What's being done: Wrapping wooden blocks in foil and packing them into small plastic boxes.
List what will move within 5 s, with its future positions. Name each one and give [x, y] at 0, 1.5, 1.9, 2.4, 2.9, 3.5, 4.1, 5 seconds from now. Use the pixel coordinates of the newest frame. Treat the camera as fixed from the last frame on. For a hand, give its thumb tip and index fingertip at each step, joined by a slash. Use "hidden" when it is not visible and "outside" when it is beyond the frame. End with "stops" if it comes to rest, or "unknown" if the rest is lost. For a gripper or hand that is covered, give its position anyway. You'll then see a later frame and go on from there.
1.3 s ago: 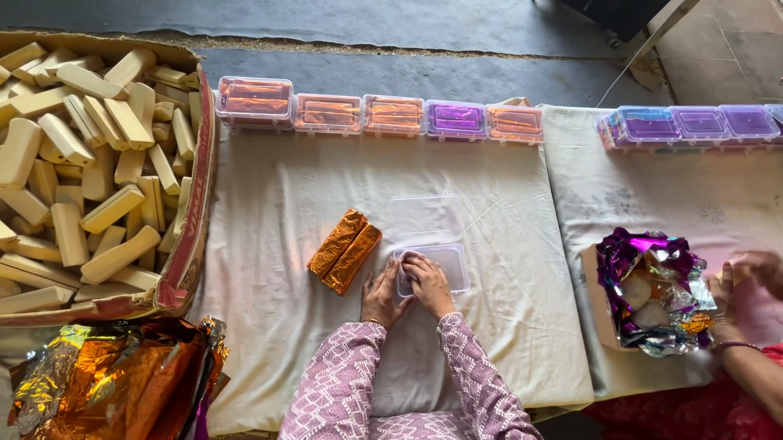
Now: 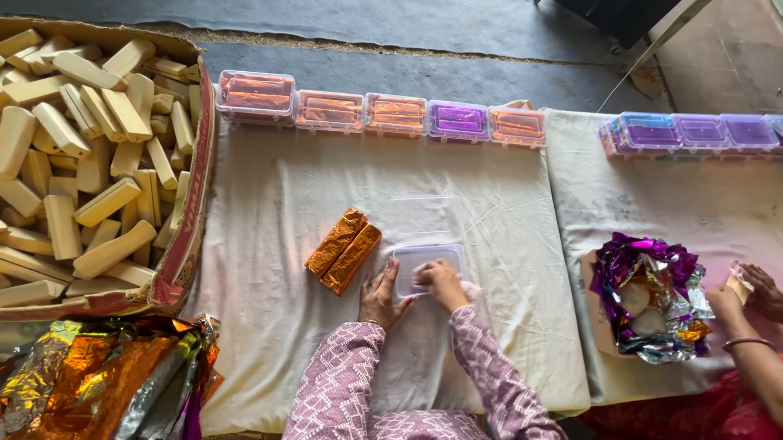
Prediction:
pink cloth: [448, 281] [419, 261] [416, 257] [454, 275] [418, 257] [408, 260] [408, 261] [403, 272]
right hand: [426, 282]/[418, 279] [410, 267]/[419, 259] [411, 272]/[418, 258] [430, 285]/[425, 286] [419, 276]/[413, 259] [408, 280]/[407, 262] [405, 284]/[402, 263] [402, 273]/[408, 271]

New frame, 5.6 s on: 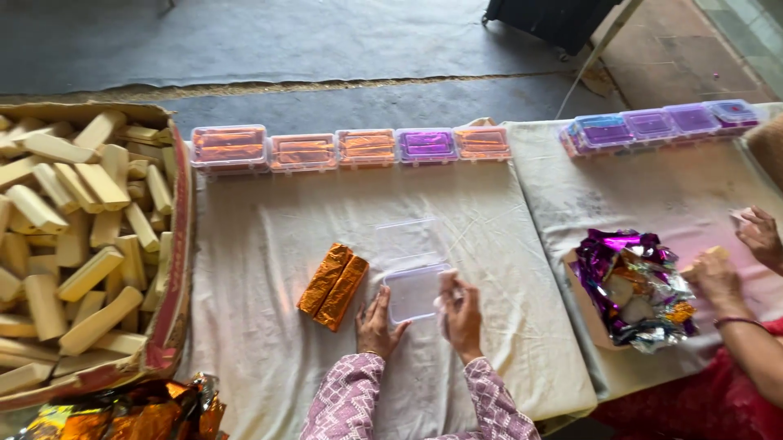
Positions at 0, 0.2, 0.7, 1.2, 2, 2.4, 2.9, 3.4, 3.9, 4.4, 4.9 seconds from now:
pink cloth: [445, 297] [414, 305] [404, 285] [329, 323] [256, 355] stops
orange foil-wrapped block: [343, 292] [343, 292] [343, 292] [343, 292] [343, 292] [336, 281] [346, 294] [351, 302] [350, 303] [356, 313] [403, 291]
left hand: [410, 324]/[384, 286] [409, 324]/[385, 285] [408, 318]/[414, 291] [335, 331]/[317, 321] [341, 320]/[334, 312] [349, 299]/[329, 279] [352, 313]/[333, 289] [360, 320]/[334, 290] [356, 320]/[333, 291] [364, 315]/[326, 295] [407, 296]/[378, 270]
right hand: [449, 291]/[459, 279] [415, 295]/[423, 284] [413, 295]/[411, 282] [390, 325]/[395, 295] [393, 326]/[391, 301] [391, 328]/[389, 303] [389, 329]/[387, 304] [389, 329]/[387, 305] [388, 329]/[387, 304] [387, 334]/[388, 305] [438, 288]/[429, 275]

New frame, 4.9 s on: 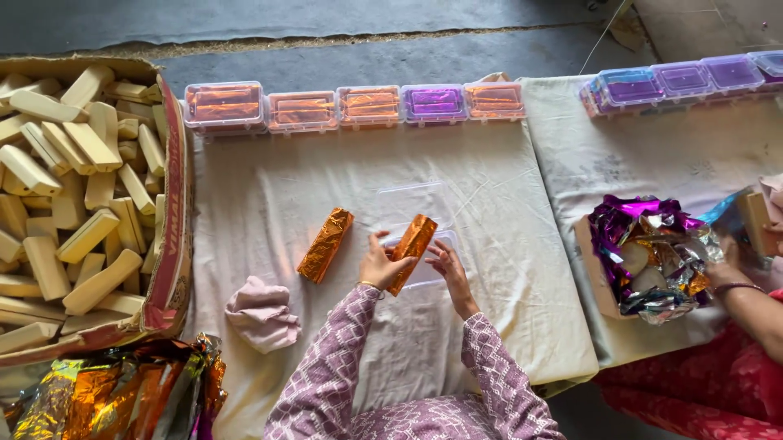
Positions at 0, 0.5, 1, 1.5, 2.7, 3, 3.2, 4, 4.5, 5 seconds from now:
orange foil-wrapped block: [410, 253] [433, 261] [436, 264] [431, 268] [429, 264] [427, 262] [427, 265] [426, 268] stops
left hand: [413, 259]/[384, 233] [431, 270]/[421, 240] [434, 272]/[426, 244] [436, 261]/[423, 247] [433, 277]/[429, 250] [424, 271]/[427, 252] [417, 268]/[424, 255] [419, 259]/[419, 255] [427, 270]/[419, 260] [423, 267]/[413, 260]
right hand: [445, 252]/[436, 239] [471, 257]/[478, 245] [459, 267]/[473, 246] [442, 275]/[440, 245] [439, 271]/[434, 251] [438, 272]/[432, 254] [440, 271]/[434, 258] [437, 258]/[434, 254] [434, 255]/[436, 254] [432, 290]/[433, 258]

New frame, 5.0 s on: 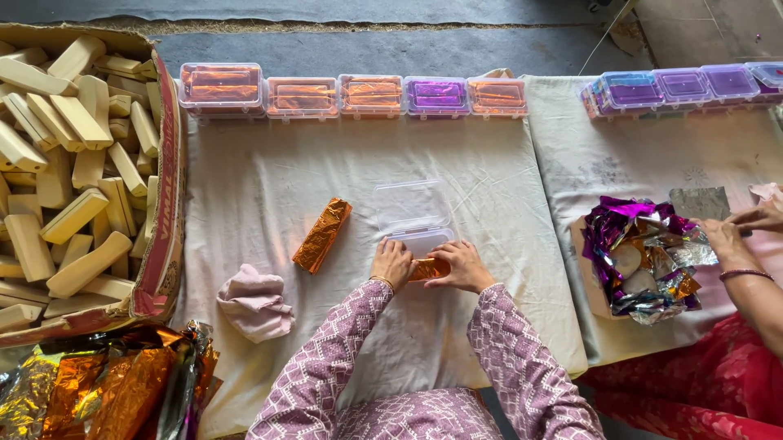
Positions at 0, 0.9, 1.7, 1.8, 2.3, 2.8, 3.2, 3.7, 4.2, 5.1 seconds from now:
orange foil-wrapped block: [322, 233] [322, 233] [328, 231] [328, 231] [335, 232] [409, 250] [411, 250] [412, 255] [409, 267] [420, 273]
left hand: [419, 262]/[408, 255] [401, 277]/[381, 248] [329, 227]/[309, 223] [334, 229]/[311, 226] [345, 245]/[309, 224] [413, 260]/[378, 241] [422, 259]/[398, 243] [416, 264]/[405, 244] [391, 252]/[380, 236] [415, 272]/[410, 265]
right hand: [427, 286]/[429, 254] [429, 278]/[468, 245] [436, 285]/[464, 259] [436, 285]/[463, 260] [439, 285]/[466, 260] [426, 265]/[434, 240] [426, 267]/[418, 252] [431, 260]/[422, 253] [426, 266]/[422, 256] [434, 273]/[428, 263]

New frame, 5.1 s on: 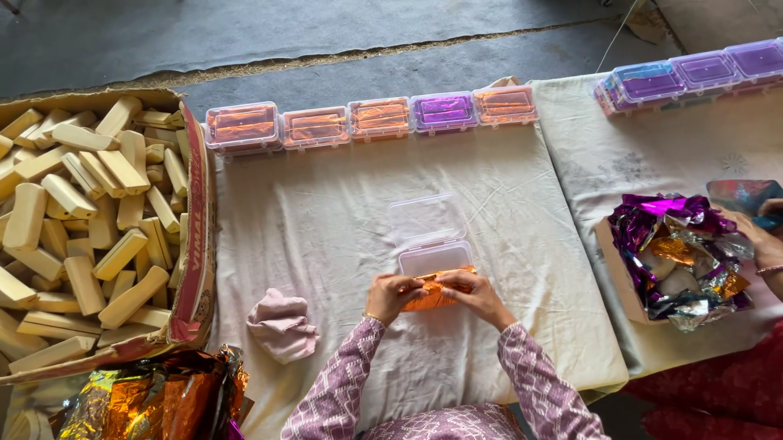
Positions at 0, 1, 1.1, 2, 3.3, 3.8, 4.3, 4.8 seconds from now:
orange foil-wrapped block: [431, 292] [418, 278] [418, 278] [418, 262] [416, 252] [421, 256] [413, 257] [413, 257]
left hand: [425, 292]/[421, 285] [422, 267]/[421, 263] [421, 266]/[419, 262] [404, 268]/[384, 250] [409, 268]/[386, 251] [402, 268]/[393, 252] [400, 268]/[395, 257] [395, 266]/[396, 256]
right hand: [445, 291]/[438, 282] [439, 268]/[438, 256] [439, 266]/[439, 255] [456, 256]/[457, 251] [457, 264]/[463, 247] [462, 261]/[461, 239] [466, 257]/[462, 243] [468, 258]/[460, 244]

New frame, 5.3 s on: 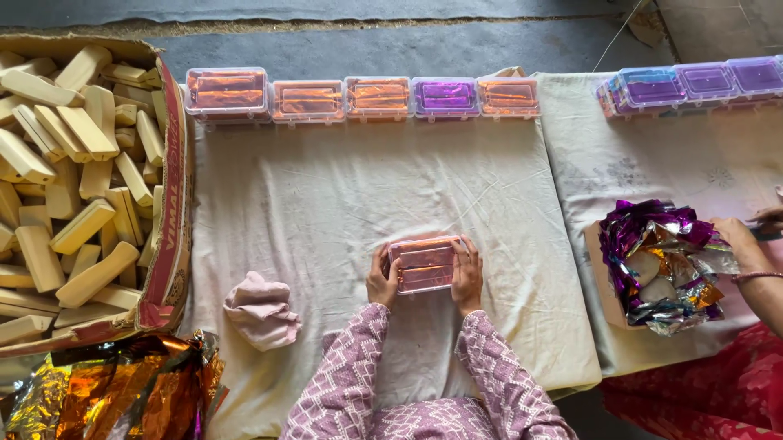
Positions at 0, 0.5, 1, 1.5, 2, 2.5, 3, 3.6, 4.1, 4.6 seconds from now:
clear plastic box with hinged lid: [426, 264] [428, 264] [417, 256] [412, 254] stops
pink cloth: [261, 310] [261, 310] [261, 310] [261, 310] [261, 310] [258, 312] [297, 299] [408, 298] [414, 294] [389, 311]
left hand: [399, 260]/[387, 241] [393, 268]/[370, 249] [388, 273]/[372, 250] [386, 274]/[386, 261] [305, 316]/[271, 303] [257, 314]/[259, 303] [339, 292]/[331, 289] [378, 302]/[359, 280] [341, 314]/[324, 298] [309, 312]/[295, 302]
right hand: [456, 255]/[454, 236] [476, 261]/[476, 243] [445, 266]/[456, 244] [435, 277]/[443, 251] [474, 300]/[497, 276] [454, 298]/[459, 286] [404, 318]/[404, 299] [442, 289]/[442, 283] [480, 286]/[476, 281] [465, 292]/[470, 287]

